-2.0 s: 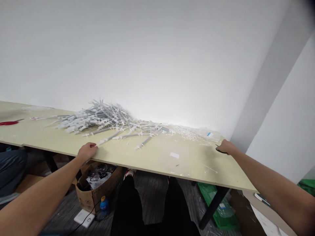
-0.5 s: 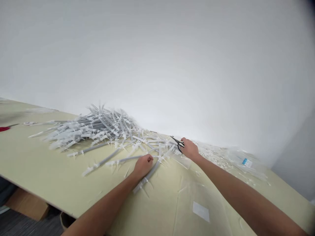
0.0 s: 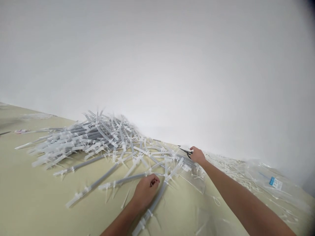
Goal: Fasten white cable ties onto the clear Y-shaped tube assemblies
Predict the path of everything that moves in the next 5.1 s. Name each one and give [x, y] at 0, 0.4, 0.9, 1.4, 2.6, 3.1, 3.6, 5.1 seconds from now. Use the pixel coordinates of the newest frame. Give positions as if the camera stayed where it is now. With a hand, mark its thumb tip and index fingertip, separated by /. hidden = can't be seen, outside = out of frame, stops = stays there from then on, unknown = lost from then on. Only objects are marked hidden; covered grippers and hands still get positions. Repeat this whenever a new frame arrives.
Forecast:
black scissors: [187, 151] [183, 153] [186, 160] stops
left hand: [156, 182]/[159, 185] [156, 184]/[159, 187] [155, 181]/[158, 184] outside unknown
right hand: [189, 153]/[191, 150] [185, 152]/[186, 149] [186, 160]/[182, 158] [155, 181]/[157, 174] [162, 207]/[161, 195] [171, 193]/[170, 185] [158, 167]/[164, 151] [152, 176]/[146, 168]

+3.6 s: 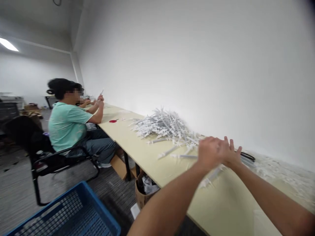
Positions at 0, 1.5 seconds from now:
left hand: [216, 142]/[216, 144] [176, 148]/[172, 148]
right hand: [212, 149]/[218, 139] [205, 155]/[200, 149]

